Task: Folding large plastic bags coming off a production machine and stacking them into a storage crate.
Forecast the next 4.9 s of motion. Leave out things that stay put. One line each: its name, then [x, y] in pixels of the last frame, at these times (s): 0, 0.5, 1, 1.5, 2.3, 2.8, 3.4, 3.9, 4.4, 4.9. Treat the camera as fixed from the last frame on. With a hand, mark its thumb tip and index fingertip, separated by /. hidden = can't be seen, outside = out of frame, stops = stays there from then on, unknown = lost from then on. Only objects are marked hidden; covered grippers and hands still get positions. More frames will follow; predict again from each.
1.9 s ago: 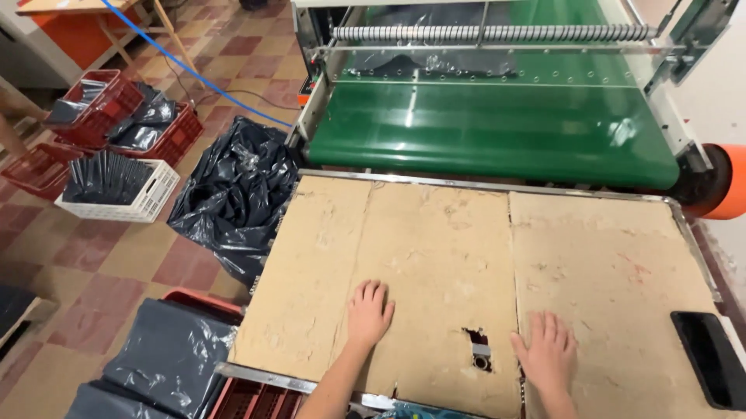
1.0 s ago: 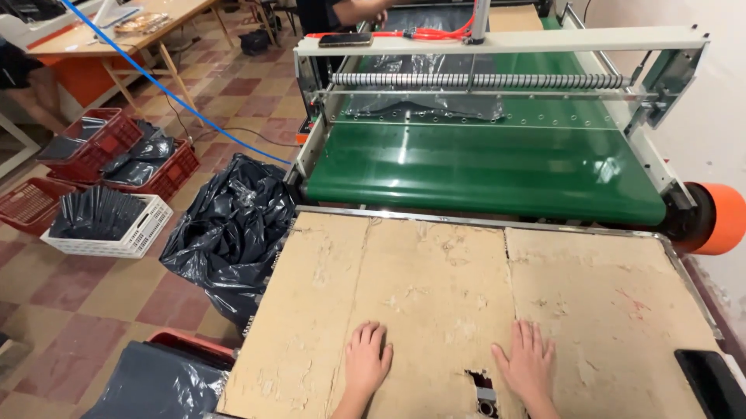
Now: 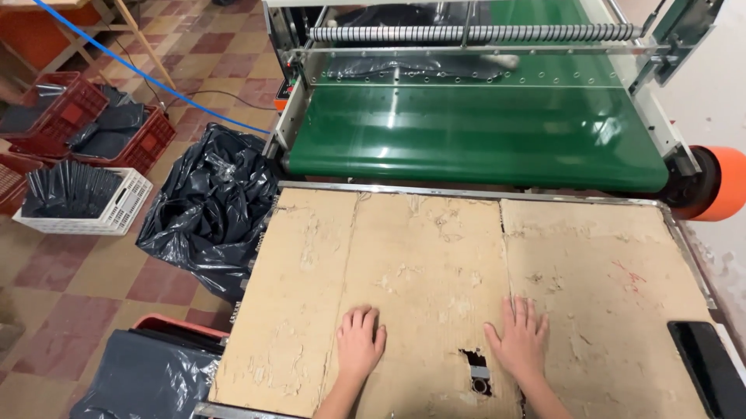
bunch of black plastic bags: [414, 49] [414, 49] [414, 49] [414, 49] [407, 110] [417, 188] outside outside outside outside
left hand: [382, 328]/[377, 312] [382, 330]/[377, 315] [381, 330]/[377, 316] [383, 313]/[379, 305] [374, 194]/[384, 193] [352, 247]/[353, 248] outside outside outside outside
right hand: [487, 324]/[508, 298] [487, 325]/[507, 300] [487, 325]/[507, 299] [485, 326]/[506, 301] [485, 328]/[505, 300] [524, 290]/[508, 289] outside outside outside outside

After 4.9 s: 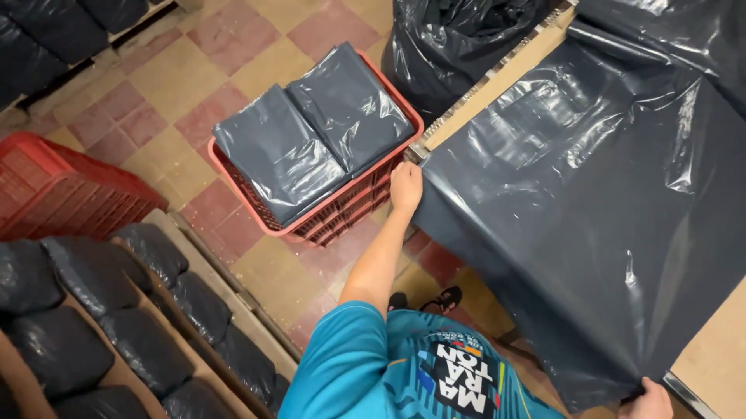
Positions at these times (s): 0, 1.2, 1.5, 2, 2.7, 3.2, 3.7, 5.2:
bunch of black plastic bags: [594, 198] [621, 197] [727, 253] outside outside outside outside outside
left hand: [414, 167]/[418, 179] [479, 182]/[460, 189] [412, 228]/[404, 181] [631, 8]/[597, 34] [482, 135]/[472, 139] [470, 150]/[462, 150] [570, 207]/[581, 175] [603, 106]/[586, 93]
right hand: [625, 396]/[645, 370] [699, 182]/[695, 127] outside outside [724, 334]/[730, 339] [720, 365]/[740, 362] [667, 275]/[701, 260] outside

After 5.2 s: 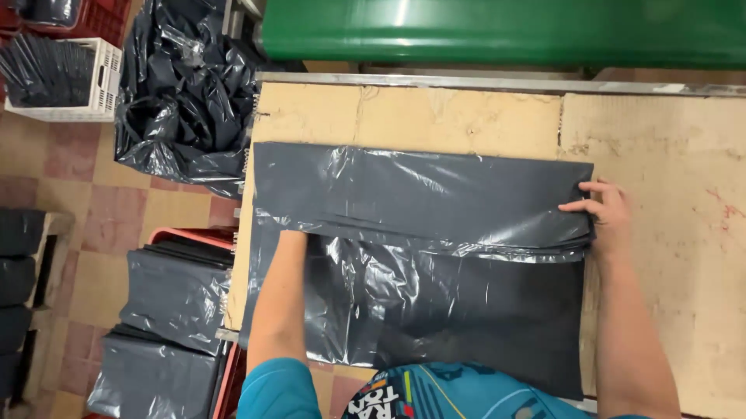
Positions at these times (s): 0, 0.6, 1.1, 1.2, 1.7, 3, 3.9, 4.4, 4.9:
bunch of black plastic bags: [420, 256] [420, 276] [415, 268] [416, 270] [413, 297] [413, 274] [413, 321] [484, 307] [492, 314]
left hand: [336, 186]/[320, 175] [244, 219]/[238, 208] [296, 178]/[292, 163] [282, 176]/[278, 168] [226, 259]/[231, 250] [382, 257]/[368, 216] [368, 374]/[358, 363] [399, 286]/[399, 286] [420, 284]/[406, 276]
right hand: [580, 200]/[565, 202] [596, 220]/[574, 209] [533, 188]/[541, 176] [541, 182]/[550, 180] [629, 276]/[631, 282] [447, 255]/[468, 224] [358, 373]/[356, 352] [476, 362]/[459, 349] [484, 393]/[480, 392]

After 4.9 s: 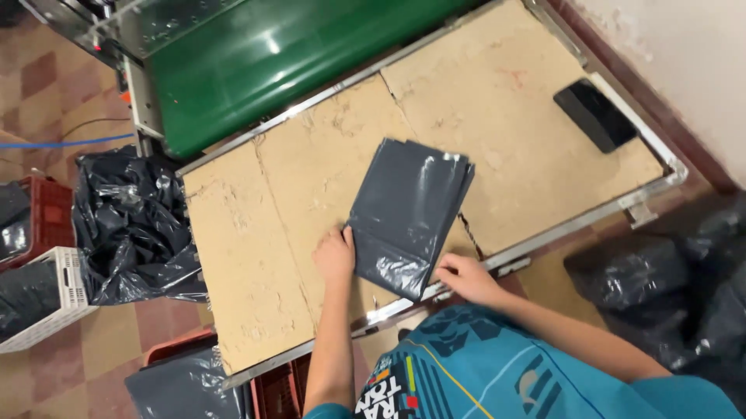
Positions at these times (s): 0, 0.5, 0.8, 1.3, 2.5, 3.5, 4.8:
bunch of black plastic bags: [408, 215] [398, 217] [397, 219] [411, 225] outside outside [161, 392]
left hand: [351, 229]/[341, 233] [392, 223]/[366, 206] [390, 229]/[365, 211] [398, 227]/[367, 208] outside outside [232, 345]/[211, 339]
right hand: [432, 271]/[433, 275] [429, 196]/[434, 164] [427, 186]/[442, 162] [448, 205]/[451, 196] [220, 369]/[221, 371] [262, 327]/[266, 324] [353, 273]/[342, 250]

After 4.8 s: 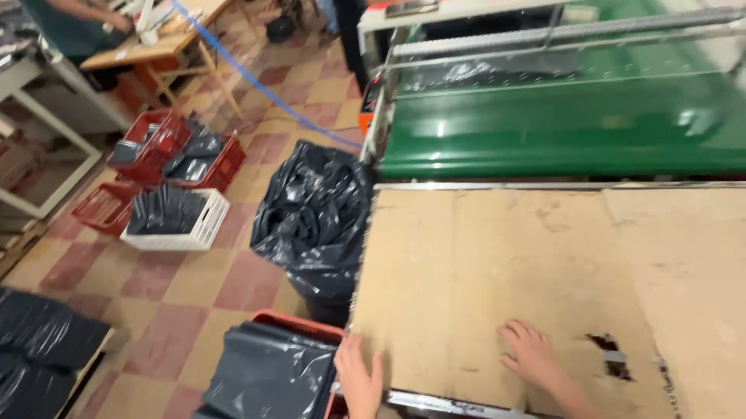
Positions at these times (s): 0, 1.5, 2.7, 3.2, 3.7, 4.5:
bunch of black plastic bags: [490, 61] [490, 61] [502, 158] [505, 219] [514, 261] [511, 229]
left hand: [375, 355]/[359, 337] [503, 315]/[498, 304] [463, 206]/[466, 205] unknown
right hand: [502, 357]/[499, 329] [628, 314]/[645, 288] unknown

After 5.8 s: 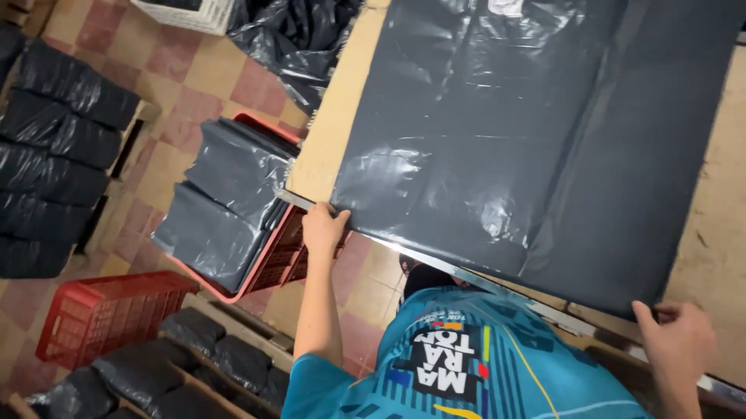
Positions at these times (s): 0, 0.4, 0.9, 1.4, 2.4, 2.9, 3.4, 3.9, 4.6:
bunch of black plastic bags: [536, 140] [513, 135] [512, 146] [515, 144] [539, 137] [515, 135] [534, 127] [514, 172] [512, 158]
left hand: [347, 212]/[333, 214] [340, 210]/[329, 213] [333, 210]/[325, 211] [335, 211]/[327, 219] [499, 180]/[504, 157] [511, 100]/[503, 70] [503, 84]/[508, 53] [414, 109]/[412, 91] [341, 86]/[344, 73]
right hand: [637, 304]/[656, 314] [624, 307]/[645, 310] [638, 309]/[639, 320] [621, 311]/[633, 320] [507, 215]/[518, 186] [670, 53]/[724, 37] [697, 35]/[709, 42] [694, 150]/[669, 138] [684, 181]/[658, 165]

